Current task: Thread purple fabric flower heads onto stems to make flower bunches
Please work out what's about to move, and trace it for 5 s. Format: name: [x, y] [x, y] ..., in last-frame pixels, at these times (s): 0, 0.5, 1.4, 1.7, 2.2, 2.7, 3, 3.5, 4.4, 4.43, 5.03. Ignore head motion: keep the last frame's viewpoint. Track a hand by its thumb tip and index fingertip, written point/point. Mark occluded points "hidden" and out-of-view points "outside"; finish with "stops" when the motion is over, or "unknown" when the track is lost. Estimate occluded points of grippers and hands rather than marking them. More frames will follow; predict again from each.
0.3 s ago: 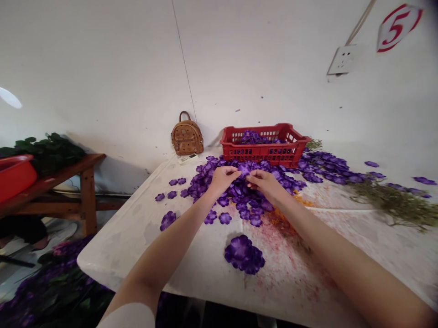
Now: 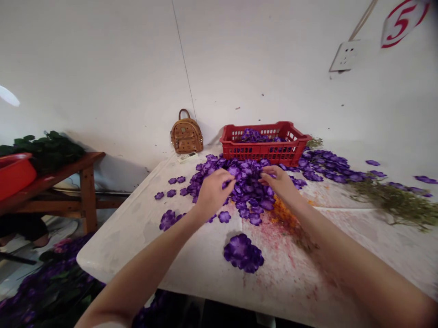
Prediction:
purple fabric flower head: [233, 172] [236, 192] [242, 236] stops
left hand: [235, 183]/[237, 186] [251, 275]/[247, 248] [236, 178]/[234, 174] [228, 170]/[230, 170] [227, 246]/[223, 225] [219, 233]/[217, 217] [216, 213]/[221, 213] [212, 167]/[217, 167] [200, 169]/[200, 171] [196, 168]/[197, 170] [196, 173]/[188, 177]
right hand: [259, 174]/[262, 171] [261, 222]/[242, 225] [265, 204]/[256, 206] [268, 200]/[259, 202] [242, 273]/[239, 228] [254, 265]/[246, 229] [246, 234]/[239, 225] [238, 177]/[231, 173] [269, 174]/[268, 176] [270, 176]/[269, 179] [276, 190]/[275, 191]

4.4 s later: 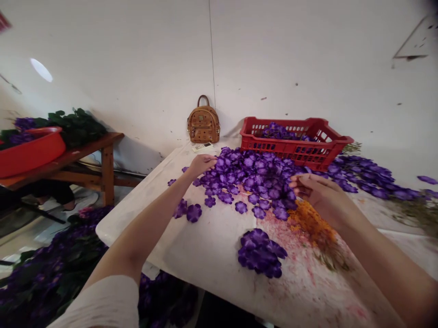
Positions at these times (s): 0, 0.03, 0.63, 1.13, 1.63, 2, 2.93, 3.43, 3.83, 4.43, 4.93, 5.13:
purple fabric flower head: hidden hidden hidden hidden hidden hidden hidden [249, 172] [255, 172] [256, 207] [256, 237] [256, 237]
left hand: [215, 161]/[215, 163] [212, 160]/[212, 161] [211, 165]/[202, 168] [235, 156]/[234, 155] [201, 141]/[212, 152] [210, 158]/[211, 156] [221, 160]/[221, 158] [243, 176]/[241, 172] [240, 174]/[234, 175] [246, 193]/[242, 204] [206, 176]/[206, 166] [212, 173]/[213, 168]
right hand: [299, 177]/[296, 179] [300, 180]/[297, 183] [306, 197]/[302, 198] [310, 200]/[302, 203] [305, 204]/[300, 202] [307, 206]/[301, 203] [290, 192]/[288, 187] [254, 172]/[256, 176] [260, 172]/[262, 177] [257, 208]/[266, 217] [268, 217]/[270, 228] [271, 217]/[274, 229]

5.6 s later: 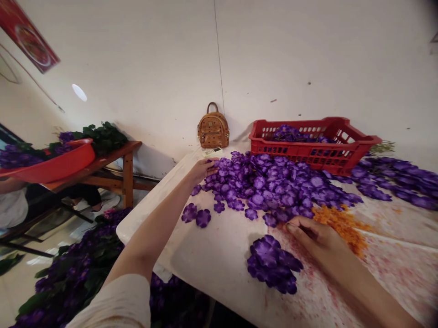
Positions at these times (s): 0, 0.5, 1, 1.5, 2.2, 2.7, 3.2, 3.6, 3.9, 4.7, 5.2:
purple fabric flower head: hidden hidden hidden hidden hidden [240, 172] [283, 213] [268, 246] stops
left hand: [218, 161]/[218, 161] [216, 168]/[218, 163] [221, 167]/[225, 166] [240, 169]/[234, 177] [231, 167]/[228, 172] [238, 173]/[233, 174] [271, 206]/[276, 206] [228, 197]/[230, 190] [233, 196]/[236, 182] [209, 155]/[217, 159] [196, 192]/[190, 188]
right hand: [287, 226]/[290, 238] [288, 224]/[292, 238] [288, 225]/[291, 238] [290, 226]/[292, 239] [290, 226]/[294, 240] [294, 215]/[288, 217] [286, 216]/[291, 228] [273, 241]/[273, 242] [279, 234]/[279, 245] [286, 227]/[291, 241] [286, 229]/[287, 242]

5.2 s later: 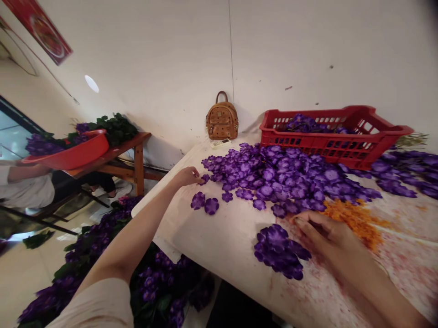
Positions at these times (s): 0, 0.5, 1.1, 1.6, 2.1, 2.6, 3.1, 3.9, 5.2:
purple fabric flower head: hidden hidden hidden hidden [245, 173] [285, 200] [295, 199] [294, 198] [276, 234]
left hand: [203, 182]/[198, 178] [223, 157]/[222, 160] [258, 174]/[264, 171] [229, 151]/[231, 149] [250, 174]/[247, 174] [273, 195]/[278, 200] [264, 177]/[267, 173] [267, 180]/[267, 184] [231, 156]/[230, 157]
right hand: [295, 219]/[295, 232] [296, 218]/[299, 232] [300, 219]/[301, 234] [300, 221]/[298, 234] [300, 219]/[300, 234] [294, 200]/[290, 210] [296, 203]/[303, 216] [300, 202]/[305, 217] [297, 218]/[303, 232]

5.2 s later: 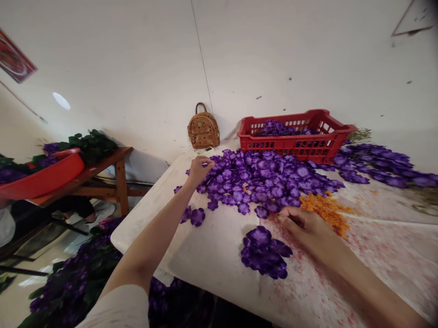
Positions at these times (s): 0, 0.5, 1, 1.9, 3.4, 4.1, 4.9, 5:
purple fabric flower head: hidden hidden hidden [240, 175] [259, 237] stops
left hand: [214, 164]/[213, 164] [210, 163]/[211, 161] [212, 181]/[211, 181] [237, 174]/[237, 174] [253, 215]/[258, 199] [217, 157]/[220, 157] [206, 164]/[199, 166] [206, 175]/[197, 173]
right hand: [277, 217]/[284, 229] [276, 218]/[285, 230] [275, 218]/[285, 231] [245, 177]/[244, 177] [260, 267]/[255, 243] [292, 223]/[282, 221] [300, 229]/[287, 226] [301, 235]/[285, 230]

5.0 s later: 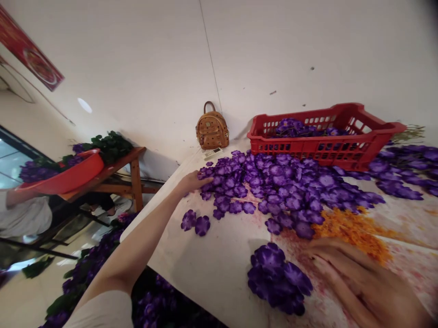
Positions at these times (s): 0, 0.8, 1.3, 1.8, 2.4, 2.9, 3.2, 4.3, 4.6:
purple fabric flower head: hidden hidden hidden hidden hidden [222, 163] [229, 173] [267, 257] [267, 257]
left hand: [213, 179]/[204, 175] [237, 216]/[245, 207] [243, 175]/[248, 173] [219, 170]/[215, 172] [211, 161]/[218, 158] [225, 162]/[221, 164] [224, 169]/[222, 171] [211, 193]/[209, 191] [226, 175]/[223, 170]
right hand: [325, 270]/[303, 259] [311, 271]/[298, 258] [320, 267]/[304, 259] [319, 265]/[304, 256] [312, 266]/[301, 256] [310, 260]/[301, 255] [322, 244]/[318, 227] [280, 243]/[276, 241] [287, 238]/[282, 240]

